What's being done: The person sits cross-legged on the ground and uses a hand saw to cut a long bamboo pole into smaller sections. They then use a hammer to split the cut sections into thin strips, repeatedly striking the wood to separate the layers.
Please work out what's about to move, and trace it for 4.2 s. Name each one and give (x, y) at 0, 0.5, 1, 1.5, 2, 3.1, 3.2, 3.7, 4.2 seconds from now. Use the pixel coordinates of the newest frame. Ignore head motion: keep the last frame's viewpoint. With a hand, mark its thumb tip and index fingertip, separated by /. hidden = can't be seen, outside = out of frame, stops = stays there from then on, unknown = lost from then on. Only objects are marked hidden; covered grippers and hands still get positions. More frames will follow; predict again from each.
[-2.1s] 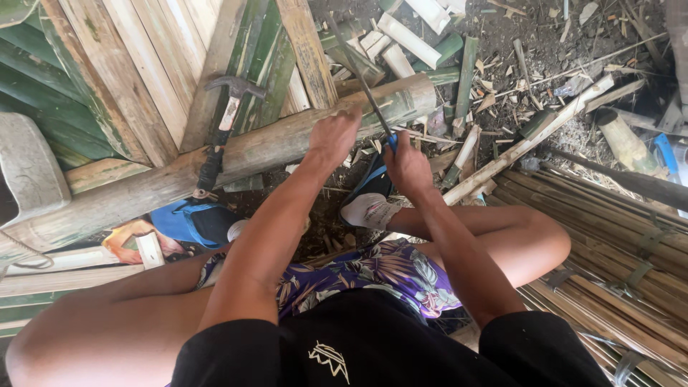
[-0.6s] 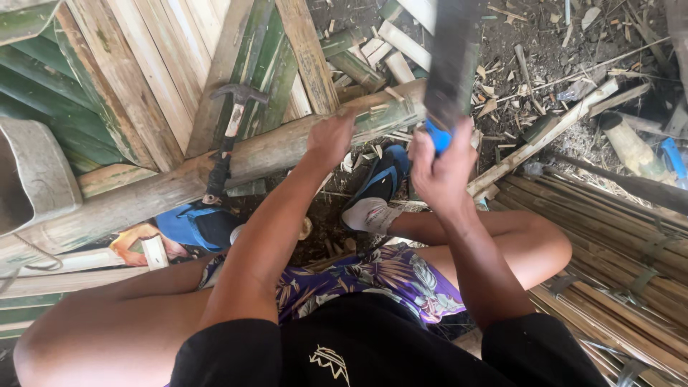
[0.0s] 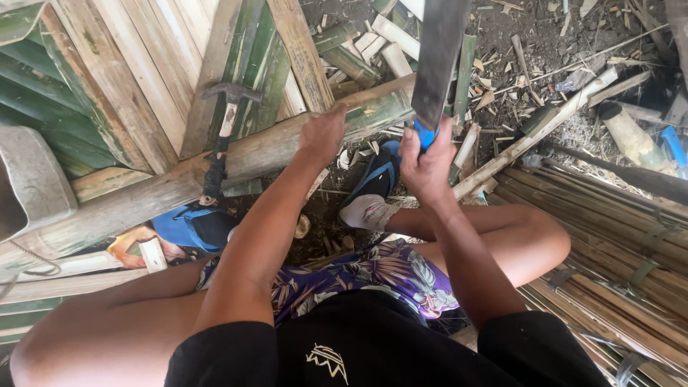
machete with blue handle: (435, 75) (365, 114) (374, 102) (368, 69) (362, 77) stops
claw hammer: (224, 140) (224, 140) (224, 140) (224, 140) (224, 140) (221, 152) (234, 155) (249, 168) (340, 120)
short green bamboo piece: (360, 109) (312, 116) (301, 91) (294, 95) (293, 101) (281, 112) stops
left hand: (348, 126)/(340, 115) (302, 122)/(306, 105) (310, 112)/(296, 72) (293, 122)/(294, 96) (284, 121)/(290, 97) (28, 190)/(29, 186) (58, 194)/(58, 188) (35, 201)/(25, 199) (172, 99)/(175, 102)
right hand: (400, 133)/(413, 123) (376, 161)/(388, 156) (379, 145)/(386, 149) (355, 108)/(360, 88) (306, 104)/(308, 82) (223, 162)/(251, 125) (234, 164)/(263, 134) (259, 170)/(269, 155) (341, 139)/(349, 125)

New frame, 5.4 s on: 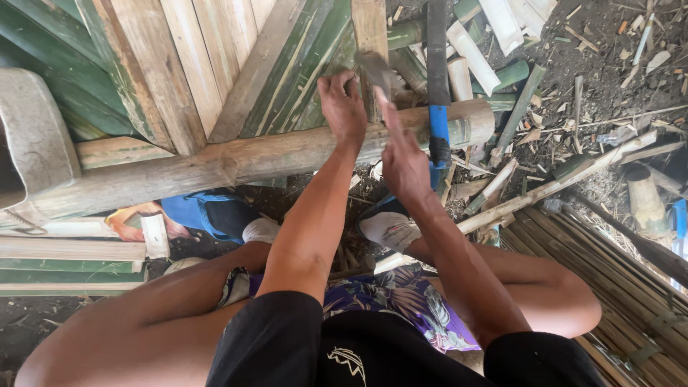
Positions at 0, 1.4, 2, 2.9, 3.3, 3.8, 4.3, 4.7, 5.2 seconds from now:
claw hammer: (392, 120) (380, 116) (317, 148) (378, 160) (408, 163) (387, 153) (380, 150) stops
left hand: (353, 82)/(351, 77) (325, 126)/(327, 117) (40, 145)/(44, 142) (192, 78)/(212, 91) (354, 123)/(352, 120) (351, 121)/(347, 118) (350, 123)/(344, 115) (335, 135)/(337, 129) (335, 133)/(336, 128)
right hand: (393, 143)/(394, 101) (385, 143)/(384, 101) (325, 165)/(319, 129) (385, 178)/(383, 144) (412, 186)/(416, 150) (391, 177)/(392, 140) (387, 167)/(382, 128) stops

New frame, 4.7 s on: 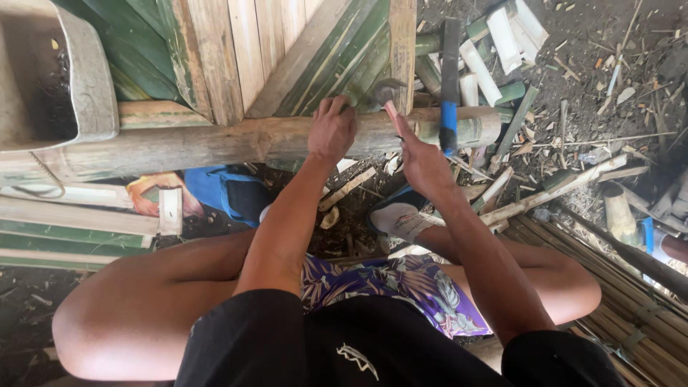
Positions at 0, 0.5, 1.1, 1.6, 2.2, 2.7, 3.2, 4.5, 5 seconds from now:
claw hammer: (399, 127) (397, 129) (406, 126) (390, 133) (320, 121) (306, 139) (301, 138) (325, 139) (325, 139)
left hand: (352, 120)/(354, 115) (352, 119)/(353, 115) (349, 119)/(352, 114) (320, 111)/(322, 110) (51, 168)/(51, 159) (106, 270)/(91, 269) (101, 274)/(77, 305) (35, 305)/outside outside
right hand: (406, 146)/(402, 111) (401, 149)/(401, 115) (402, 154)/(411, 122) (388, 161)/(395, 124) (316, 152)/(325, 113) (271, 187)/(263, 167) (272, 197)/(268, 178) (299, 167)/(294, 153) (316, 160)/(313, 150)

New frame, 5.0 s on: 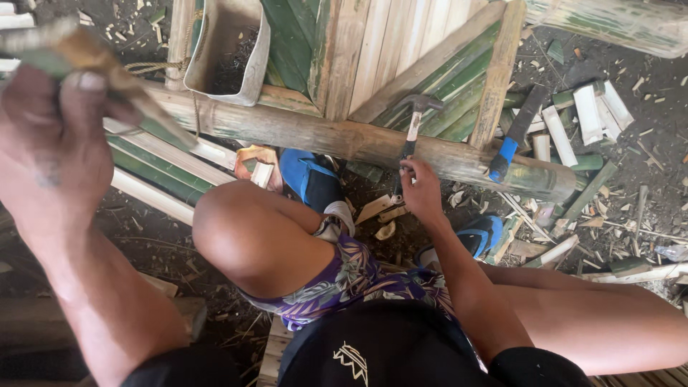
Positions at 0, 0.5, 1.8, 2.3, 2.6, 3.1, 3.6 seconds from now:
machete with blue handle: (517, 130) (517, 130) (554, 170) (587, 203) (517, 190) (575, 204) (622, 209)
long green bamboo strip: (113, 81) (361, 51) (475, 74) (440, 116) (438, 110) (433, 119) (431, 125)
left hand: (87, 63)/(99, 65) outside (457, 89)/(468, 73) (475, 140)/(490, 142) (477, 139)/(485, 141) (472, 145)/(479, 146) (469, 146)/(474, 148)
right hand: (403, 172)/(403, 163) (410, 182)/(412, 170) (549, 200)/(555, 194) (584, 239)/(600, 238) (533, 218)/(550, 217) (558, 221)/(572, 222) (598, 227)/(607, 232)

